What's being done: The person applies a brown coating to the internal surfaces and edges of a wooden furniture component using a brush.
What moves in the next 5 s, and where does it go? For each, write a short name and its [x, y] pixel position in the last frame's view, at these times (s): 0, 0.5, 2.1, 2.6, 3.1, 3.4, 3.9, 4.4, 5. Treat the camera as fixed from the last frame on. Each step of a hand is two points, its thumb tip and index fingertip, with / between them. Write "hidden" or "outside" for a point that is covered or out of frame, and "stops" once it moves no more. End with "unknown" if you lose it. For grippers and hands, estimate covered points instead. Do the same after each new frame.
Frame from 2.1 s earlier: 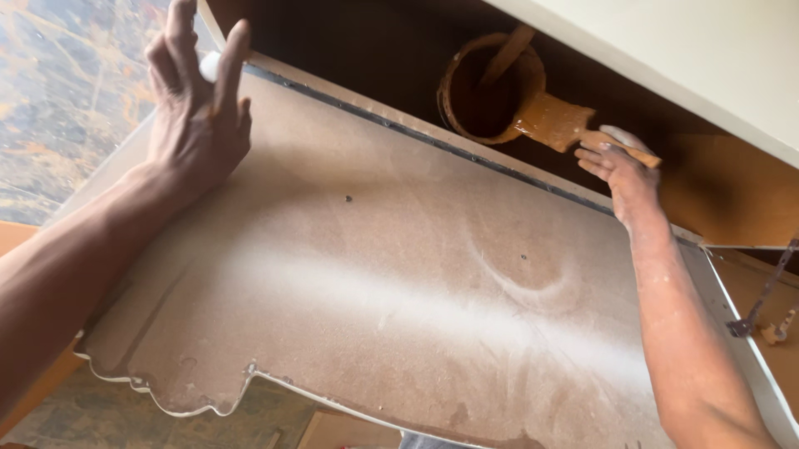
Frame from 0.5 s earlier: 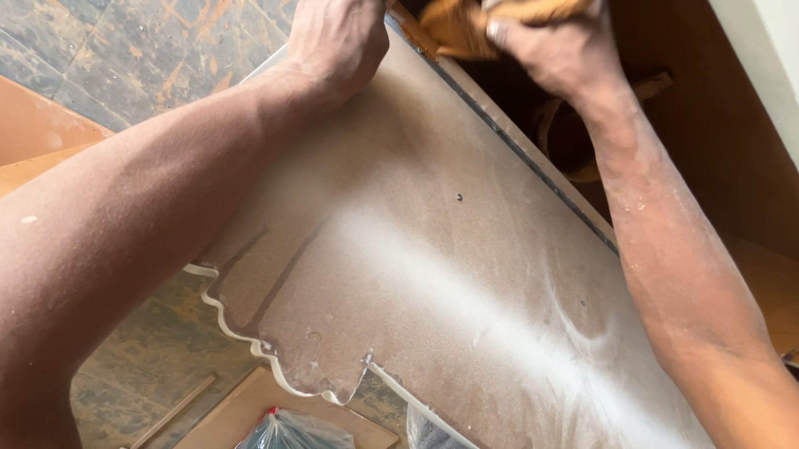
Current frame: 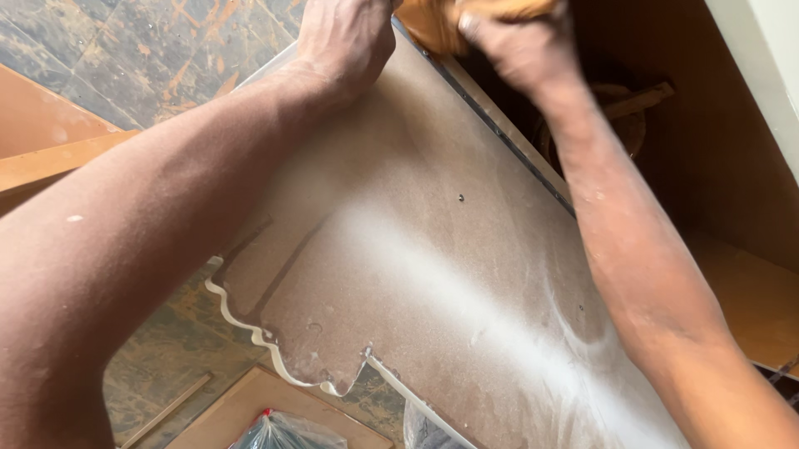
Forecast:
wide paintbrush coated in brown paint: [464, 15] [512, 91] [587, 140] [709, 213] [607, 145] [659, 188] [681, 241] [724, 325] [683, 294]
right hand: [480, 16]/[478, 17] [519, 99]/[519, 82] [599, 159]/[597, 150] [724, 215]/[724, 206] [618, 137]/[621, 135] [674, 194]/[676, 186] [698, 265]/[700, 251] [724, 337]/[727, 332] [693, 314]/[699, 308]

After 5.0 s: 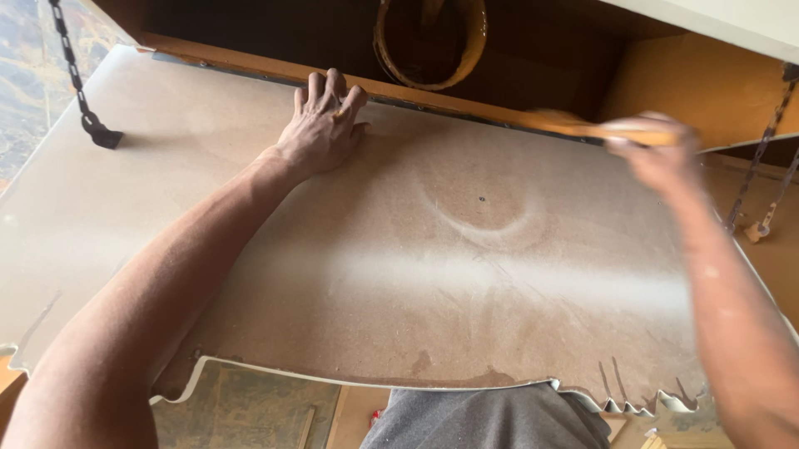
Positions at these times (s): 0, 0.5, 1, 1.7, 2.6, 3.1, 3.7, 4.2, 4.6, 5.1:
wide paintbrush coated in brown paint: [592, 130] [454, 94] [584, 123] [625, 122] [696, 130] [700, 130] [731, 134] [733, 126] [748, 128] [654, 113]
left hand: [364, 129]/[360, 94] [356, 108]/[348, 95] [360, 109]/[349, 100] [546, 176]/[542, 170] [554, 165]/[539, 151] [552, 162]/[534, 152] [552, 162]/[534, 150] [550, 160]/[531, 149] stops
right hand: [609, 143]/[615, 133] [457, 98]/[461, 90] [602, 130]/[605, 118] [645, 123]/[641, 109] [718, 123]/[711, 112] [708, 128]/[715, 117] [736, 128]/[745, 115] [736, 124]/[746, 114] [753, 125]/[753, 115] [677, 110]/[670, 106]

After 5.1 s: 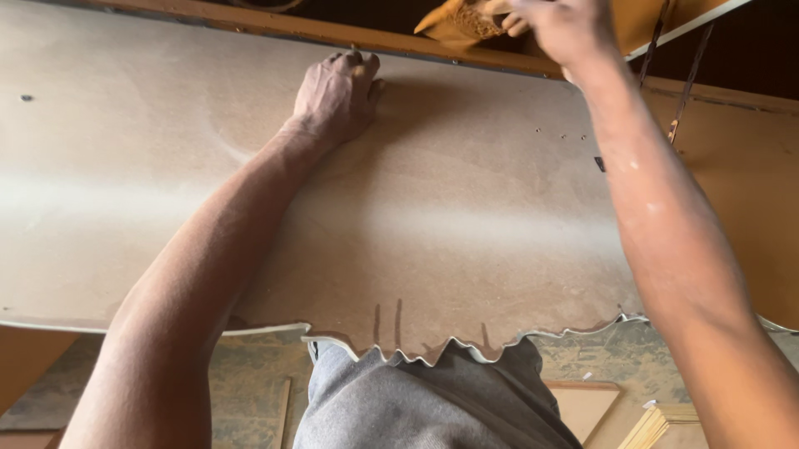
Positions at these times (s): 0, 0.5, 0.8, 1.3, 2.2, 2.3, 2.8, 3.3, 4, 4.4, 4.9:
wide paintbrush coated in brown paint: [489, 10] outside outside outside outside outside outside outside outside outside outside
left hand: [381, 82]/[370, 67] [319, 103]/[308, 90] outside outside outside outside outside outside outside outside outside
right hand: [513, 2]/outside outside outside outside outside outside outside [305, 13]/outside outside outside outside

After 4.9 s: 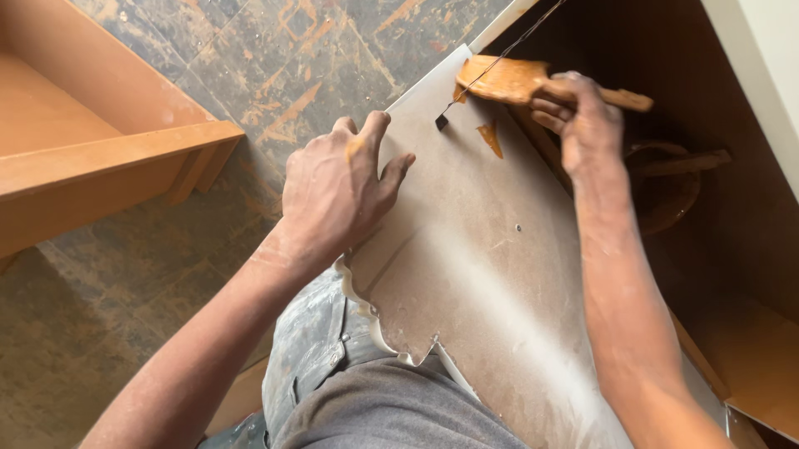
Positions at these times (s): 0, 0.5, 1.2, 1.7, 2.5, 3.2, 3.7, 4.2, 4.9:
wide paintbrush coated in brown paint: [546, 86] [532, 87] [530, 75] [523, 101] [479, 63] [479, 120] [467, 99] [496, 113] [461, 201]
left hand: [408, 159]/[373, 133] [406, 155]/[373, 131] [402, 152]/[371, 127] [381, 132]/[356, 89] [359, 119]/[340, 85] [342, 110]/[329, 89] [333, 111]/[324, 93] [296, 117]/[293, 109] [251, 118]/[266, 105]
right hand: [569, 80]/[557, 82] [556, 76]/[546, 76] [558, 70]/[546, 72] [554, 96]/[542, 93] [489, 33]/[479, 43] [498, 98]/[482, 108] [482, 76]/[475, 94] [525, 101]/[507, 112] [500, 182]/[479, 180]

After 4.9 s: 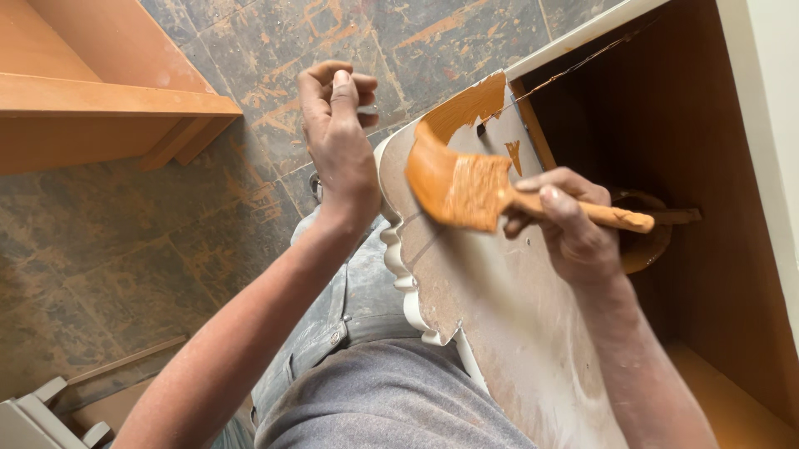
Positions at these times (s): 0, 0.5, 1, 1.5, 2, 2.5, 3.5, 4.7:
wide paintbrush coated in brown paint: [509, 198] [510, 193] [510, 191] [510, 191] [528, 155] [499, 180] [559, 223] [521, 216]
left hand: [341, 78]/[356, 70] [338, 78]/[355, 72] [340, 80]/[357, 79] [339, 81]/[355, 78] [337, 80]/[354, 78] [335, 78]/[355, 76] [343, 72]/[364, 74] [368, 132]/[385, 117]
right hand: [553, 186]/[529, 183] [542, 194]/[526, 190] [545, 189]/[528, 190] [547, 176]/[527, 181] [553, 153]/[532, 162] [539, 157]/[522, 162] [582, 199]/[555, 204] [566, 206]/[539, 218]

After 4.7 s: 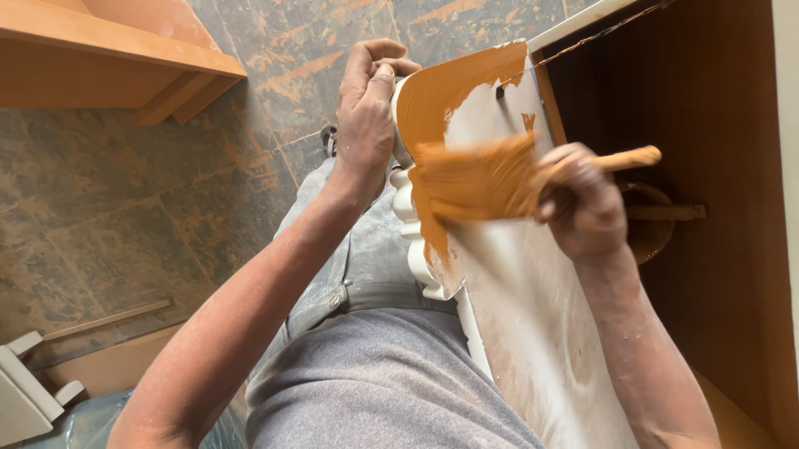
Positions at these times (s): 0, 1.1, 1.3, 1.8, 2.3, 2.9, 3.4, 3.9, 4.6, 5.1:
wide paintbrush coated in brown paint: [534, 176] [558, 155] [539, 215] [575, 186] [593, 130] [539, 115] [550, 256] [635, 87] [595, 65] [655, 100]
right hand: [583, 167]/[552, 180] [595, 143]/[554, 165] [577, 172]/[543, 188] [608, 166]/[562, 172] [640, 122]/[595, 138] [573, 105]/[550, 114] [571, 259]/[561, 232] [641, 69]/[623, 82] [597, 39]/[571, 55] [701, 72]/[669, 98]

